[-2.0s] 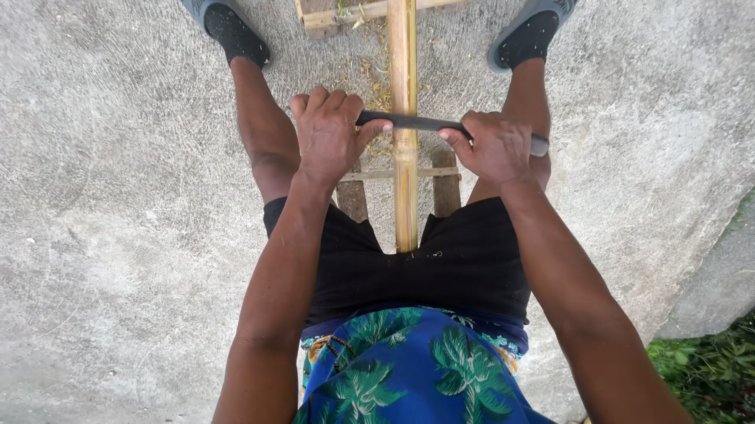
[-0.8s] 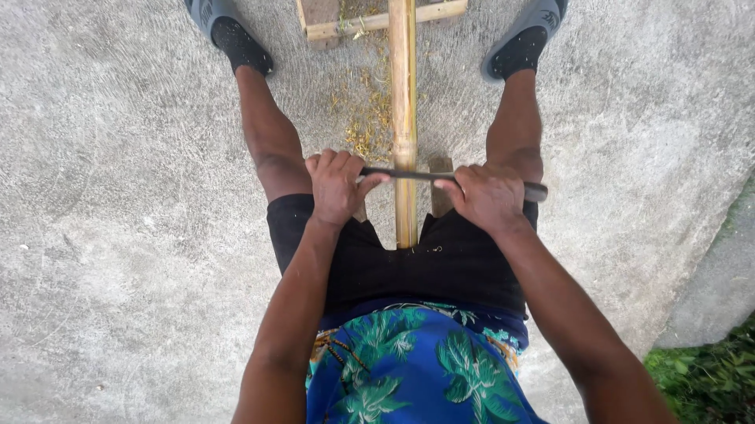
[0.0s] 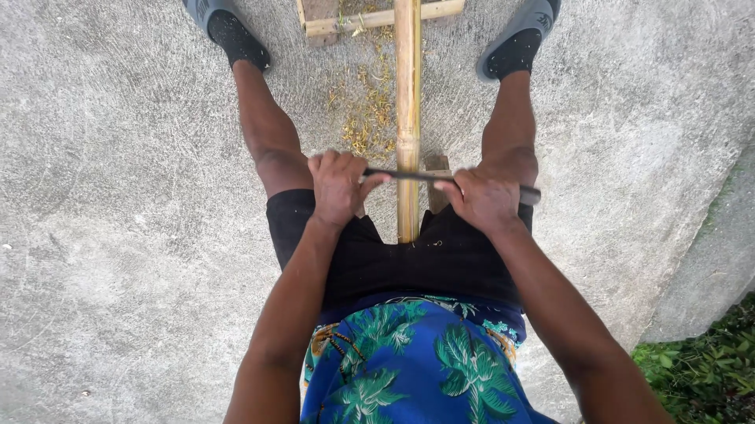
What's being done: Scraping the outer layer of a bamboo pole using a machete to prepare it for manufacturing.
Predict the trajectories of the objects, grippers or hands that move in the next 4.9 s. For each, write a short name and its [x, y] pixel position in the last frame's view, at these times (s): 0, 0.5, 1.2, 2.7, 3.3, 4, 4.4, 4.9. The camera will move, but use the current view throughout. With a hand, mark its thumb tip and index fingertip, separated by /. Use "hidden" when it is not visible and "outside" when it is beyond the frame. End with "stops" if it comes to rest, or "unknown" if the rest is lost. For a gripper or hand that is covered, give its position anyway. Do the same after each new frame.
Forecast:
machete with dark handle: [419, 177] [412, 165] [404, 158] [396, 185] [399, 188] [410, 204] [406, 200] [406, 194]
left hand: [390, 179]/[360, 172] [381, 172]/[352, 168] [380, 166]/[350, 167] [368, 197]/[342, 206] [369, 197]/[341, 206] [380, 222]/[357, 230] [376, 209]/[349, 217] [372, 203]/[345, 205]
right hand: [436, 183]/[465, 192] [428, 171]/[456, 177] [423, 160]/[446, 164] [413, 184]/[434, 186] [417, 190]/[438, 191] [428, 203]/[444, 203] [424, 202]/[442, 200] [422, 196]/[444, 199]

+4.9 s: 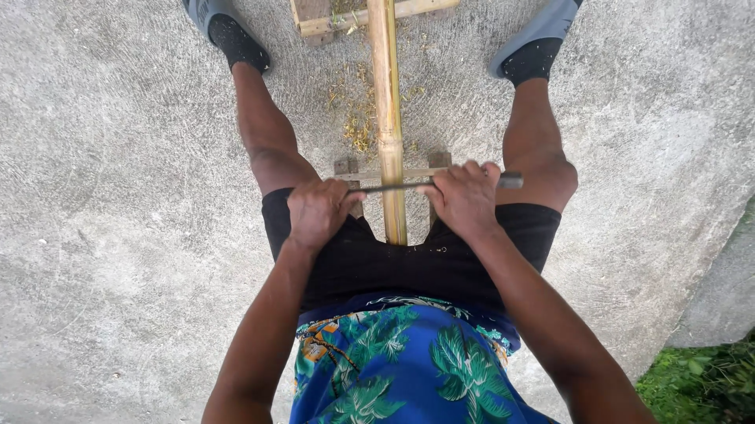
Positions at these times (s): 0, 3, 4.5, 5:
machete with dark handle: [401, 186] outside stops
left hand: [365, 195]/[340, 198] outside outside unknown
right hand: [417, 189]/[441, 192] outside outside unknown

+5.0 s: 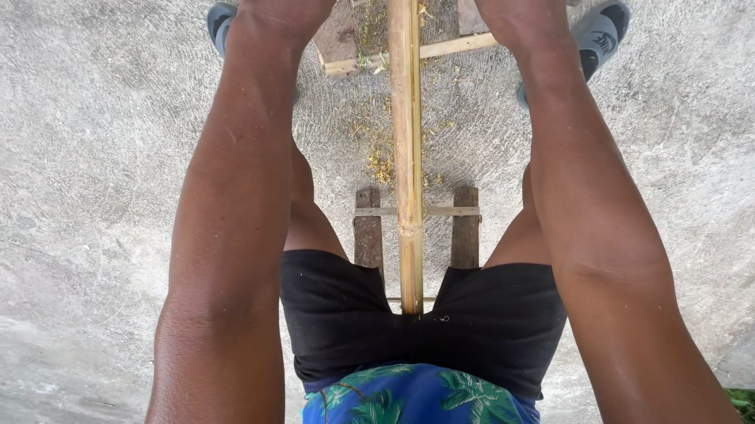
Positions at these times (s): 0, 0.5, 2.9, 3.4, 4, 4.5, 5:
machete with dark handle: [418, 31] [416, 22] [413, 41] [409, 127] [415, 223] [422, 255] [419, 189]

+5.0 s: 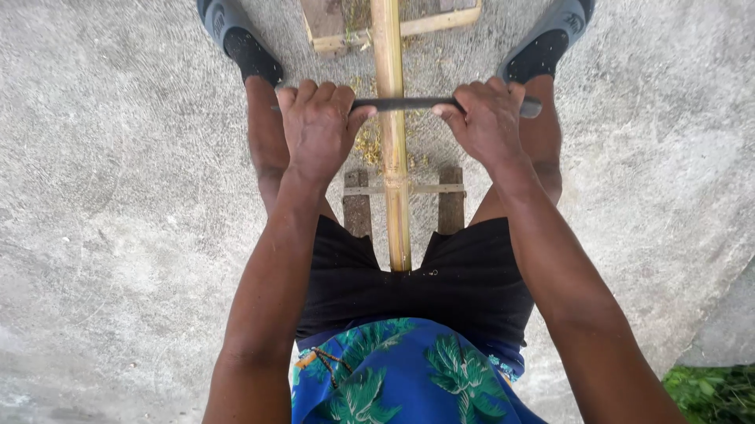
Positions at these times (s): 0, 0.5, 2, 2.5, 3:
machete with dark handle: [406, 102] [421, 176] outside outside [428, 77]
left hand: [376, 113]/[347, 111] [388, 186]/[364, 182] unknown
right hand: [431, 112]/[458, 118] [443, 181]/[466, 183] outside [463, 6]/[498, 13] [460, 88]/[490, 93]

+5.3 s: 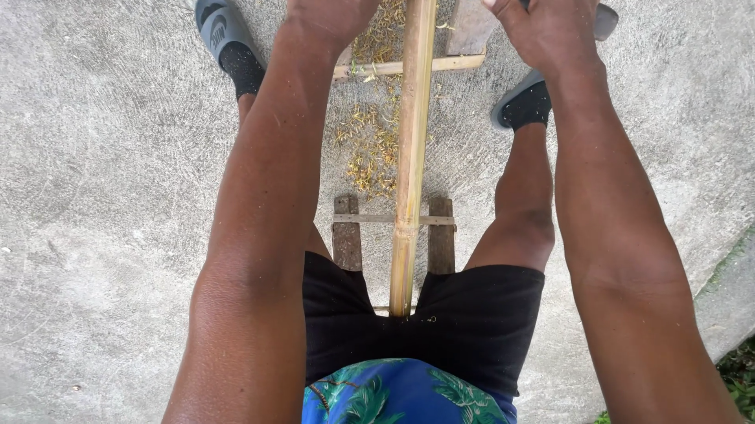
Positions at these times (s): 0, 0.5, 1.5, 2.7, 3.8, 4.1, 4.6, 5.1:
machete with dark handle: hidden [461, 25] [442, 260] [443, 297] [431, 283] [415, 293] [407, 288] [410, 264]
right hand: [490, 5]/outside [492, 43]/[507, 37] [462, 262]/[489, 265] [467, 301]/[487, 298] [466, 310]/[476, 302] [451, 308]/[463, 298] [448, 282]/[456, 283] [456, 273]/[457, 269]

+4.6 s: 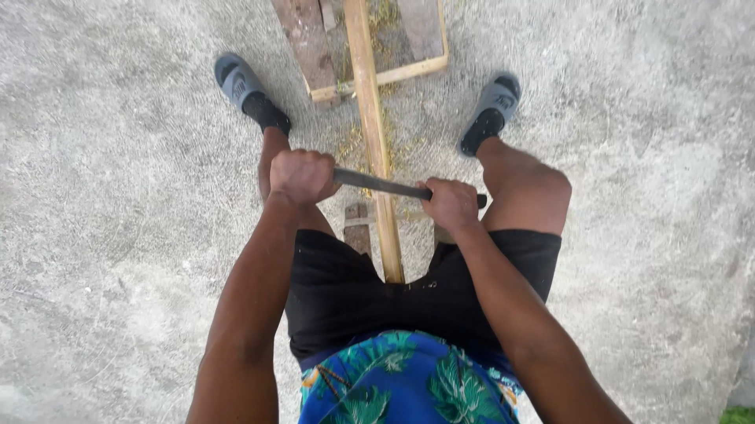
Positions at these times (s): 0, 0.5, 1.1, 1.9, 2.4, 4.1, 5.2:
machete with dark handle: [382, 185] [379, 163] [379, 97] outside [406, 143] outside [383, 113]
left hand: [336, 166]/[319, 168] [341, 165]/[308, 171] [330, 95]/[307, 108] outside [344, 142]/[337, 145] outside/[315, 1] [325, 86]/[317, 93]
right hand: [419, 181]/[428, 184] [424, 172]/[425, 170] [432, 104]/[430, 99] outside [449, 141]/[464, 131] [445, 19]/[459, 21] [435, 132]/[442, 134]

